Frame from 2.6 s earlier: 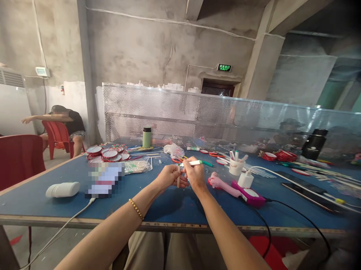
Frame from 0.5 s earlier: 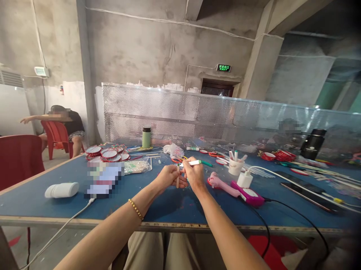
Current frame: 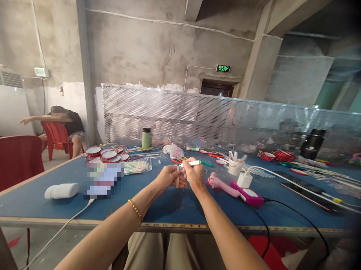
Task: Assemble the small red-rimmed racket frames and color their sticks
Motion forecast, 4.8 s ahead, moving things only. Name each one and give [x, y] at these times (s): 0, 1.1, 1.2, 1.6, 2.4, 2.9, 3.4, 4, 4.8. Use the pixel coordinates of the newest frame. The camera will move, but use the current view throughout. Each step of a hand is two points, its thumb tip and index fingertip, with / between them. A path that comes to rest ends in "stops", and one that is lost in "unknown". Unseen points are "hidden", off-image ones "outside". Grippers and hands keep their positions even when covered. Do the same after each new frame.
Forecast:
thin wooden stick: [178, 178] [178, 178] [178, 178] [178, 178] [178, 178] [178, 178] [178, 178] [175, 175] [174, 170]
left hand: [185, 171]/[183, 175] [186, 171]/[182, 175] [186, 171]/[182, 175] [186, 171]/[182, 175] [186, 171]/[182, 175] [185, 172]/[182, 175] [185, 171]/[182, 174] [180, 168]/[178, 170] [177, 166]/[175, 159]
right hand: [184, 161]/[184, 165] [185, 162]/[185, 165] [185, 162]/[185, 165] [183, 161]/[184, 165] [183, 162]/[183, 166] [183, 162]/[183, 166] [186, 159]/[187, 162] [176, 163]/[177, 168] [188, 156]/[188, 160]

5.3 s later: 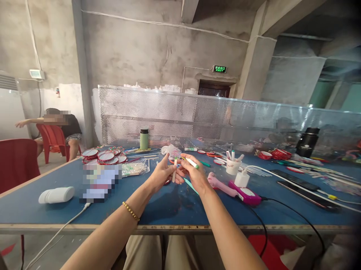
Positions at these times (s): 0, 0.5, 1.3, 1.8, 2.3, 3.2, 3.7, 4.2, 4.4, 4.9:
white marker with green end: [191, 163] [188, 163] [198, 152] hidden hidden [190, 162] [191, 166] stops
thin wooden stick: [174, 171] [173, 171] [163, 164] [166, 166] [168, 166] [174, 175] [175, 179] stops
left hand: [179, 165]/[168, 154] [179, 165]/[167, 154] [166, 158]/[166, 159] [167, 160]/[167, 157] [172, 161]/[170, 163] [180, 168]/[179, 170] [183, 171]/[180, 175] stops

